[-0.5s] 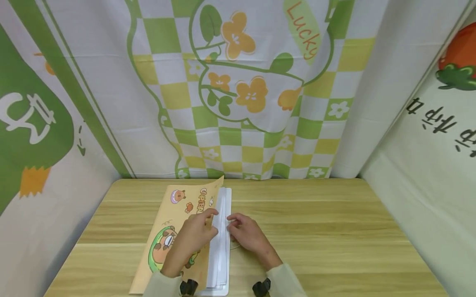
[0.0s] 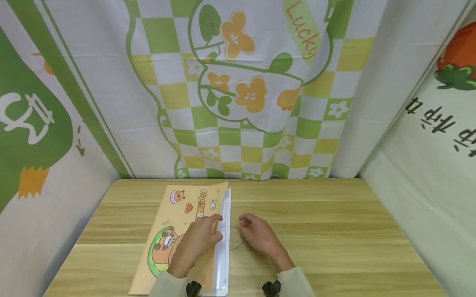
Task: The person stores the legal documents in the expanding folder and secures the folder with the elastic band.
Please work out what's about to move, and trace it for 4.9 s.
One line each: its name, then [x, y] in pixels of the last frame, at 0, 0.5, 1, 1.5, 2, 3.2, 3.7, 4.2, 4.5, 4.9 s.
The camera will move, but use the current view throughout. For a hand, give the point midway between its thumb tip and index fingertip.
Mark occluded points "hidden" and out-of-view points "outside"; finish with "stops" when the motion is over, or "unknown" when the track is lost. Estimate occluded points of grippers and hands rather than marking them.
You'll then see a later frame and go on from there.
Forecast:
thin elastic band loop: [239, 234] [239, 234] [239, 234] [239, 234] [239, 234] [239, 234] [238, 234] [231, 234] [224, 233] [220, 233]
left hand: [224, 225] [226, 230] [228, 232] [224, 232] [209, 234] [203, 233] unknown
right hand: [242, 222] [244, 223] [245, 223] [243, 225] [243, 226] [242, 226] [244, 220] [236, 226] [228, 231] [222, 233]

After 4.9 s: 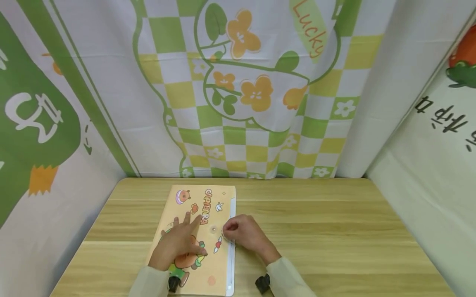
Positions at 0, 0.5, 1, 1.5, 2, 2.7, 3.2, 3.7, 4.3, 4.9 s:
right hand: [227, 232] [226, 230] [225, 228] [224, 227] [223, 228] [220, 230] stops

